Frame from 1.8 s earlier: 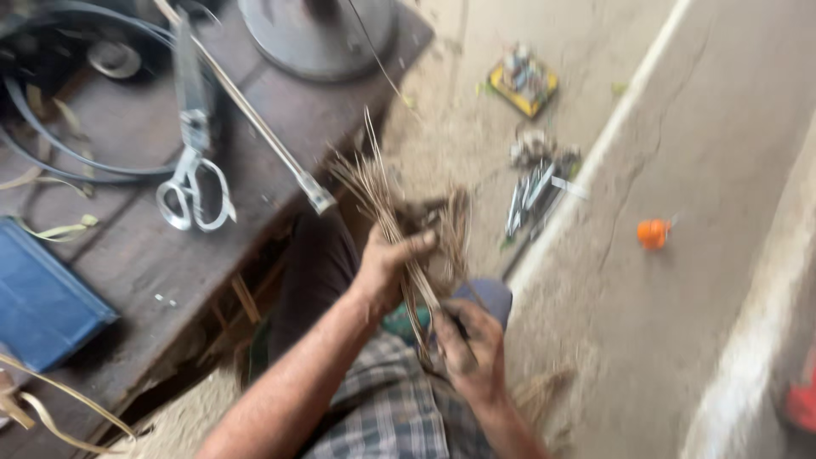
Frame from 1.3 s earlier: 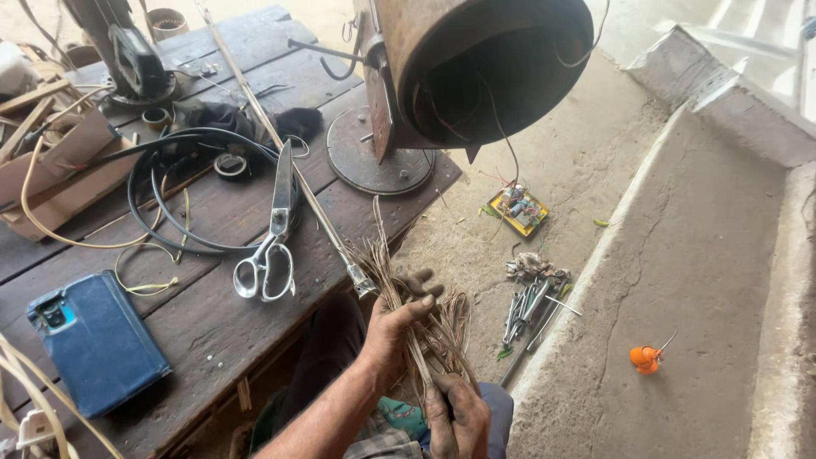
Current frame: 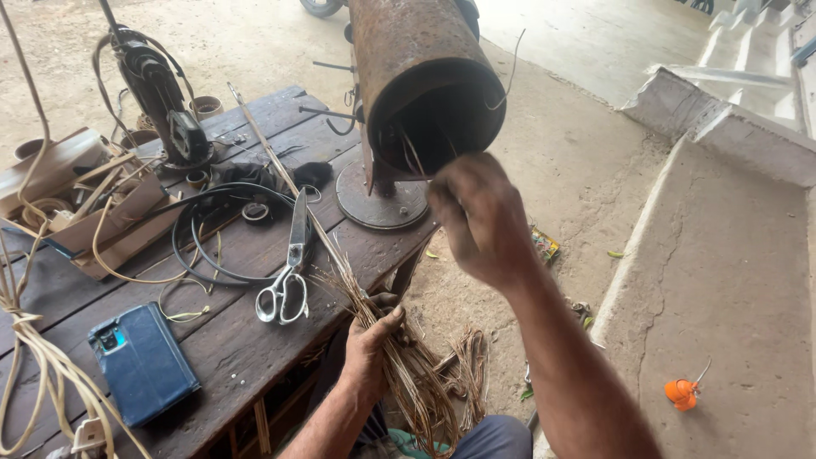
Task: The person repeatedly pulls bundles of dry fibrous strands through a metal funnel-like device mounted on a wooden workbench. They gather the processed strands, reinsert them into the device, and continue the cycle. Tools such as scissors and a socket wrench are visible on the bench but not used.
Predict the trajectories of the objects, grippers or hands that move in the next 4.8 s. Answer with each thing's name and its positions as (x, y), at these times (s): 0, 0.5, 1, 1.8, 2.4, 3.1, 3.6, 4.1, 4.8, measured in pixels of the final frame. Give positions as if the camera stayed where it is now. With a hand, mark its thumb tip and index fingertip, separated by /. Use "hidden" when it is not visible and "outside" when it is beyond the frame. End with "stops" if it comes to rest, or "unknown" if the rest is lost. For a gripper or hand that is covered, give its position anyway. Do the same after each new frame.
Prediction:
thick bundle of brown wire strands: (389, 347) (419, 353) (432, 370) (430, 380) (444, 366) (443, 360) (443, 366) (450, 368) (459, 404)
left hand: (399, 311)/(392, 299) (401, 312)/(436, 282) (431, 343)/(469, 300) (446, 327)/(449, 328) (440, 328)/(457, 340) (456, 341)/(470, 342) (487, 374)/(492, 368) (467, 357)/(477, 368) (490, 318)/(481, 288)
right hand: (434, 194)/(437, 205) (471, 398)/(485, 383) outside/(477, 450) outside/(497, 445) outside/(503, 385) outside/(477, 378) (443, 423)/(452, 434) (468, 427)/(471, 412) (507, 449)/(510, 444)

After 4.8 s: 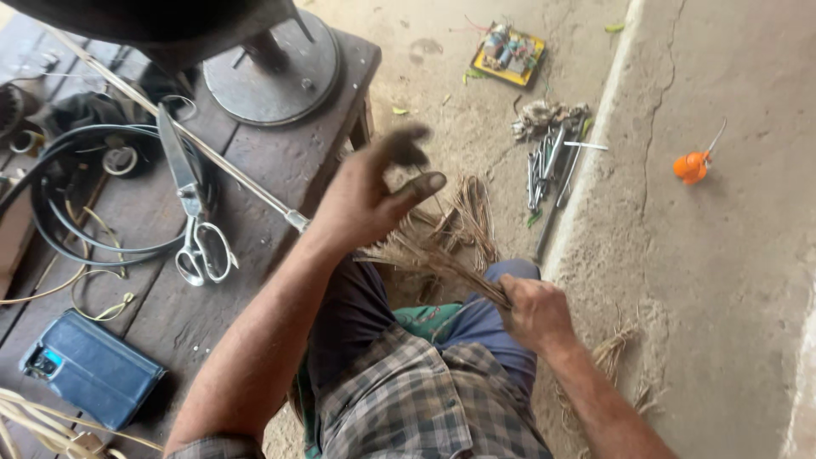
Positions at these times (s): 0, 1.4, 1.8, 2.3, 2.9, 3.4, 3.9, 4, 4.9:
thick bundle of brown wire strands: (449, 265) (460, 311) (479, 282) (627, 365) (627, 365) (627, 365) hidden hidden hidden
rusty metal cylinder: (159, 19) (159, 19) (159, 19) (159, 19) (159, 19) (159, 19) outside outside outside
left hand: (436, 184)/(421, 146) (473, 273)/(452, 268) (454, 294)/(467, 303) (469, 276)/(460, 261) (257, 186)/(259, 189) outside outside outside outside
right hand: (504, 292)/(507, 287) (525, 300)/(510, 297) (515, 305)/(517, 298) (563, 337)/(586, 342) (614, 335)/(636, 349) (489, 242)/(497, 225) (458, 269)/(457, 247) (456, 271)/(455, 252) (433, 273)/(432, 260)

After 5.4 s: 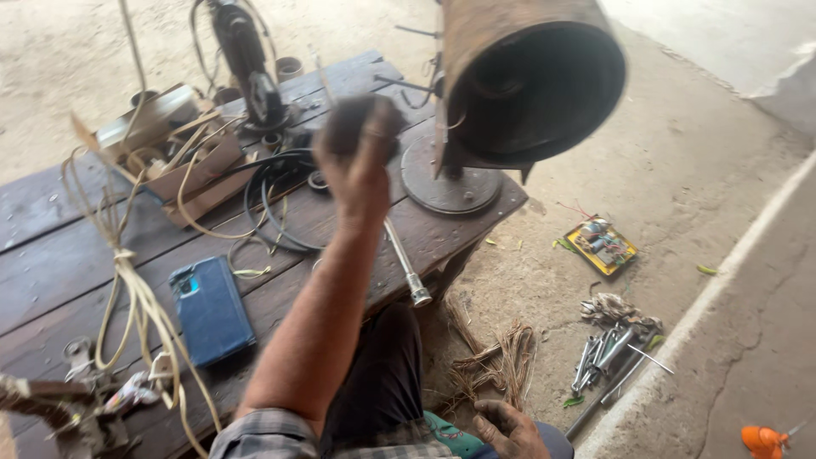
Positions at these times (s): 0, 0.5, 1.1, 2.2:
rusty metal cylinder: (529, 64) (539, 59) (551, 53) (545, 61)
right hand: (478, 420)/(477, 405) (501, 389)/(496, 370) (513, 209)/(545, 154) (502, 125)/(508, 109)

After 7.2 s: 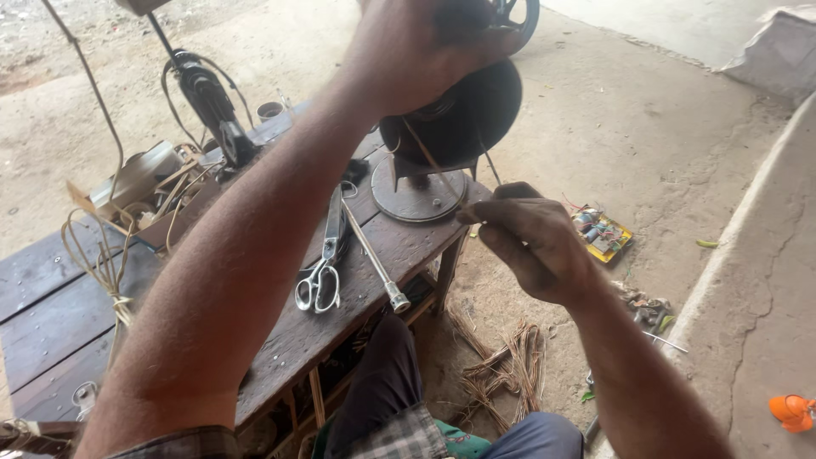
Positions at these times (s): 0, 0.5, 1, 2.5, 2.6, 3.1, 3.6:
thin bundle of brown wire strands: (446, 179) (476, 285) outside (459, 361) (445, 357) (378, 331) (382, 321)
rusty metal cylinder: (449, 70) hidden hidden (434, 105) stops
right hand: (483, 230)/(467, 217) (484, 350)/(478, 339) outside (497, 430)/(497, 413) (492, 429)/(488, 420) (507, 388)/(509, 406) (458, 323)/(459, 305)

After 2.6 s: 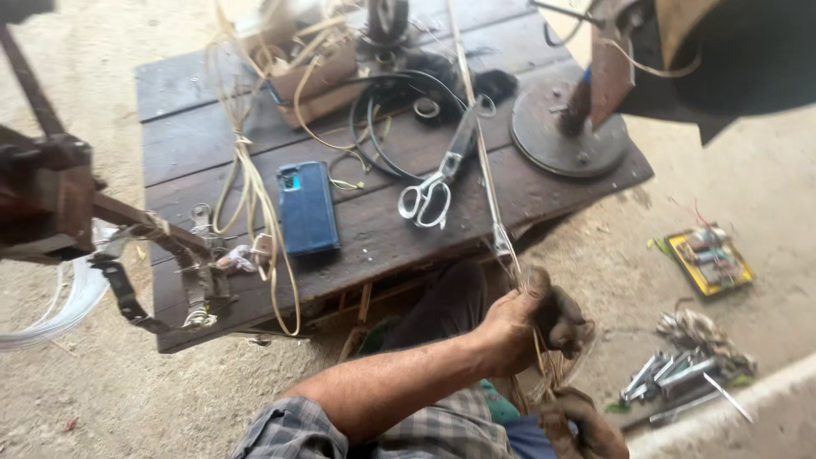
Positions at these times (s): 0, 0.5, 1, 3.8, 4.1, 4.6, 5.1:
thin bundle of brown wire strands: (535, 329) (496, 281) (502, 271) outside outside (531, 320) (480, 182)
left hand: (535, 267)/(574, 315) (482, 215)/(522, 271) (461, 203)/(489, 237) (576, 186)/(575, 134) (572, 396)/(624, 399) (553, 238)/(584, 269) (484, 123)/(514, 151)
right hand: (549, 413)/(547, 403) (564, 375)/(556, 390) (574, 305)/(582, 287) outside outside outside/(533, 451) (646, 248)/(662, 221)

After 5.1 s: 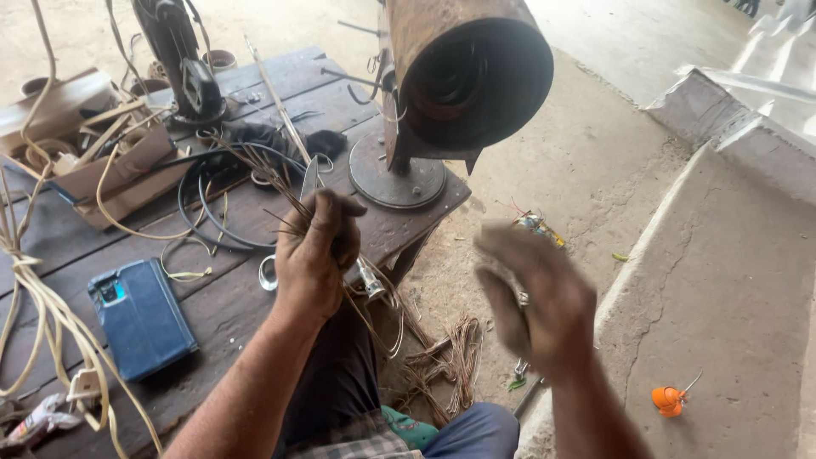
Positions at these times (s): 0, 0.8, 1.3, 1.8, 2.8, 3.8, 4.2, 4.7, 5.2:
thin bundle of brown wire strands: (334, 249) outside (527, 267) (576, 421) (499, 426) (338, 283) (322, 255) (391, 161) (400, 135)
rusty metal cylinder: (465, 57) (482, 45) hidden hidden hidden (482, 54) stops
left hand: (322, 197)/(356, 214) outside unknown
right hand: (478, 267)/(481, 244) (446, 95)/(448, 93) (432, 119)/(432, 122) outside outside (462, 222)/(470, 208) (444, 116)/(448, 102) (457, 93)/(463, 95) (452, 129)/(466, 146)

